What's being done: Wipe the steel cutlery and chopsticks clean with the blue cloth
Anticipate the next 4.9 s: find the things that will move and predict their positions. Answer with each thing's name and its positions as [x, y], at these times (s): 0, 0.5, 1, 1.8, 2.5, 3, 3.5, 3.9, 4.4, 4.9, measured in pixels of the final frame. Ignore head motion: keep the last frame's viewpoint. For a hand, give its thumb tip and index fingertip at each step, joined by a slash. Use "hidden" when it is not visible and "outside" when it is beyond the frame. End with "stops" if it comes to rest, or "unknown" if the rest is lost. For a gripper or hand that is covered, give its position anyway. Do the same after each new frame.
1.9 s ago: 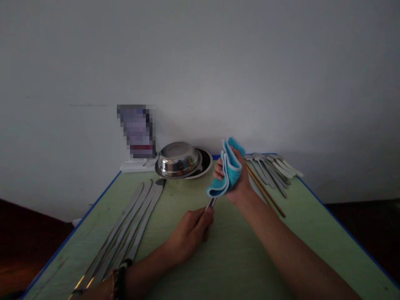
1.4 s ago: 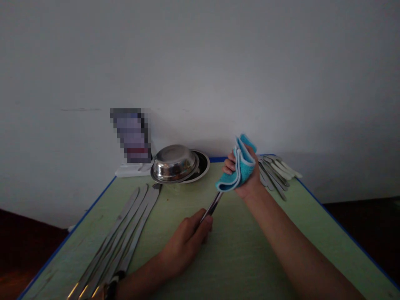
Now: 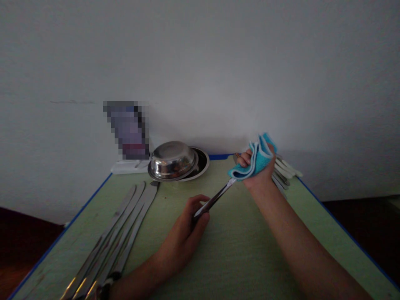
blue cloth: [256, 160] [232, 171] [238, 168] [230, 171] [241, 166] [216, 183] [248, 162] [240, 167] [215, 182] [260, 159]
steel table knife: [230, 183] [223, 185] [225, 183] [222, 184] [225, 186] [213, 188] [229, 185] [226, 187] [212, 188] [228, 187]
left hand: [206, 213]/[207, 201] [206, 213]/[209, 206] [205, 209]/[215, 207] [219, 221]/[217, 223] [207, 214]/[216, 230] [207, 206]/[206, 223] [211, 211]/[210, 233] [208, 210]/[209, 233] [207, 206]/[206, 225] [208, 212]/[202, 238]
right hand: [262, 140]/[260, 155] [238, 152]/[236, 165] [242, 148]/[240, 161] [233, 148]/[230, 160] [241, 146]/[239, 156] [218, 158]/[219, 174] [251, 142]/[249, 156] [245, 145]/[243, 161] [219, 160]/[219, 175] [271, 140]/[264, 154]

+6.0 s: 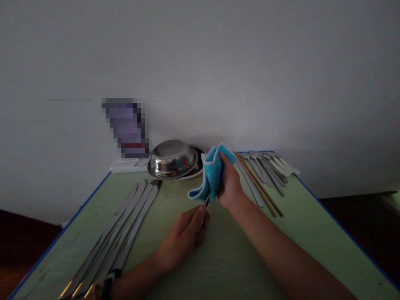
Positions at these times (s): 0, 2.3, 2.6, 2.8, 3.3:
blue cloth: [212, 173] hidden [225, 171] [244, 160] [234, 164]
steel table knife: [212, 187] [211, 181] [219, 182] [232, 176] [224, 182]
left hand: [207, 206]/[206, 228] [202, 204]/[205, 223] [205, 212]/[204, 238] [213, 227]/[206, 253] [212, 222]/[212, 235]

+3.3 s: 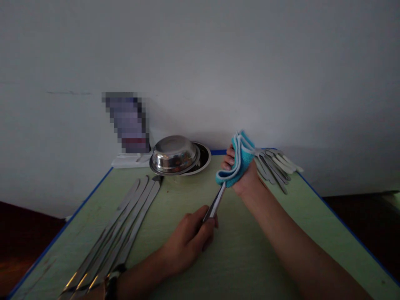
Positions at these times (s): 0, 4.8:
steel table knife: [227, 178] [241, 173]
left hand: [215, 218]/[215, 231] [250, 178]/[234, 160]

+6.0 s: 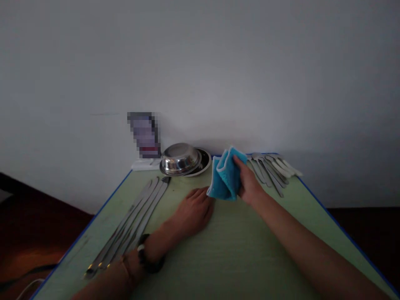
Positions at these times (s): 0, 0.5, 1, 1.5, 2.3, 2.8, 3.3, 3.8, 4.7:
blue cloth: [226, 174] [208, 188] [207, 191] [206, 192] stops
steel table knife: [147, 217] [147, 217] [141, 212] [136, 208] [135, 206] [137, 205] [141, 206] [140, 205] [124, 193]
left hand: [213, 206]/[217, 201] [160, 201]/[151, 185] [149, 195]/[149, 184] [141, 198]/[146, 193] [145, 195]/[140, 195] [143, 199]/[145, 197] [141, 201]/[138, 201] [147, 203]/[139, 201] [132, 183]/[133, 187]
right hand: [234, 156]/[225, 158] [215, 171]/[206, 173] [212, 173]/[206, 175] [211, 174]/[206, 177] stops

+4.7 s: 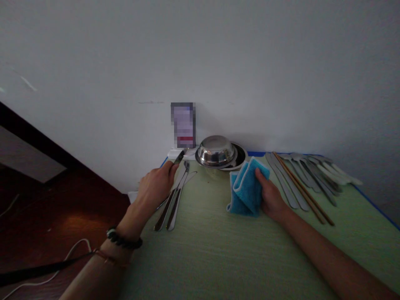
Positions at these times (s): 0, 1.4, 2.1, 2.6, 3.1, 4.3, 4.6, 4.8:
blue cloth: [247, 189] [263, 176] [267, 173] [257, 176] [261, 174] [269, 175] [265, 176] [262, 177]
steel table knife: [168, 177] [251, 202] [253, 197] [250, 198] [251, 196] [258, 197] stops
left hand: [177, 168]/[175, 172] [257, 211]/[257, 218] [255, 209]/[251, 192] [254, 209]/[258, 216] [254, 210]/[252, 227] [257, 215]/[251, 228] [257, 216]/[250, 224] [256, 214]/[255, 223]
right hand: [255, 169]/[246, 172] [267, 167]/[263, 167] [273, 167]/[268, 168] [259, 171]/[254, 169] [262, 169]/[259, 167] [264, 168]/[265, 173] [263, 169]/[259, 172] [262, 169]/[258, 171]

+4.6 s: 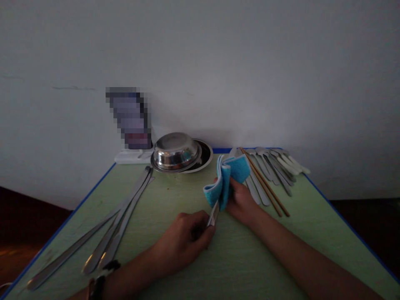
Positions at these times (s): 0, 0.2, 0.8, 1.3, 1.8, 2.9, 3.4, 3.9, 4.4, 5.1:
left hand: [215, 229]/[207, 241] [214, 228]/[213, 238] [208, 222]/[218, 202] [212, 222]/[213, 213] [209, 221]/[211, 229] [210, 216]/[210, 223] [207, 217]/[212, 225] [208, 215]/[208, 227] [210, 219]/[210, 222] [211, 217]/[208, 223]
right hand: [223, 172]/[220, 176] [223, 172]/[219, 174] [225, 173]/[224, 172] [226, 171]/[220, 171] [227, 170]/[221, 169] [223, 181]/[220, 178] [229, 168]/[219, 171] [230, 167]/[219, 171] [233, 166]/[219, 171] [243, 164]/[220, 168]

